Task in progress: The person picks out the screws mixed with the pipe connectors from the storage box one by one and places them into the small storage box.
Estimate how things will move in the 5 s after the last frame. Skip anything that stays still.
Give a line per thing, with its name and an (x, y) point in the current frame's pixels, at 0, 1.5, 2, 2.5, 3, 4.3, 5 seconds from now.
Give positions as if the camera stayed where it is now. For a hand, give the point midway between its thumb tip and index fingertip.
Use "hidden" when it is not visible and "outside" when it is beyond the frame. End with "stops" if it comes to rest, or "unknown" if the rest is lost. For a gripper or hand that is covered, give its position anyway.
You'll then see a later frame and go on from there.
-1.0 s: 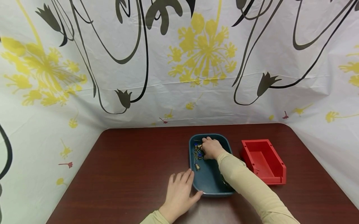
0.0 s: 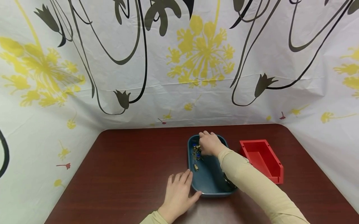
right hand: (206, 152) (230, 145) (246, 146) (257, 150) (258, 156) (256, 164) (254, 166)

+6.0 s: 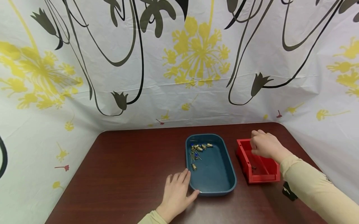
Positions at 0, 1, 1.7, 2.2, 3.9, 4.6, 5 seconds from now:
right hand: (257, 152) (221, 142) (202, 151) (198, 154) (196, 158) stops

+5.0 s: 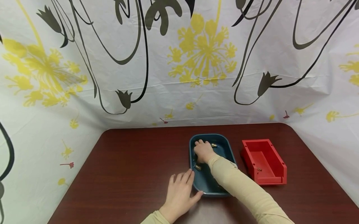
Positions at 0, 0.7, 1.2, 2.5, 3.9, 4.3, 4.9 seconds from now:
right hand: (201, 158) (202, 155) (204, 152) (227, 148) (265, 153) (267, 159) (263, 164)

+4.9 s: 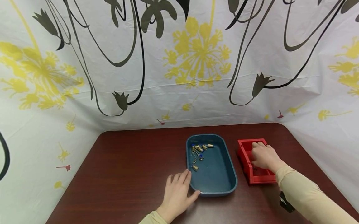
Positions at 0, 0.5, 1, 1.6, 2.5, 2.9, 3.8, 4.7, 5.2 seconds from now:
right hand: (258, 162) (256, 165) (255, 167) (256, 166) (250, 146) (231, 140) (204, 145) (197, 157) (197, 160)

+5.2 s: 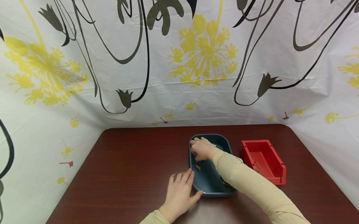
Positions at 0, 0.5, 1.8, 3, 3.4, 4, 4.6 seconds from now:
right hand: (200, 159) (200, 161) (202, 163) (207, 156) (209, 156) (213, 155) (221, 155)

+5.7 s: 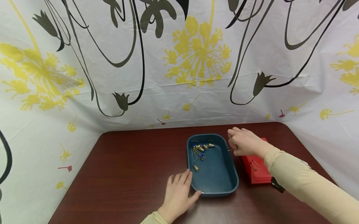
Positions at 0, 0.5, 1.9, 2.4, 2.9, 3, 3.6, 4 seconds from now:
thin metal screw: (231, 150) (240, 148) (253, 157) hidden hidden hidden hidden hidden
right hand: (239, 151) (249, 150) (261, 160) (258, 163) (256, 165) stops

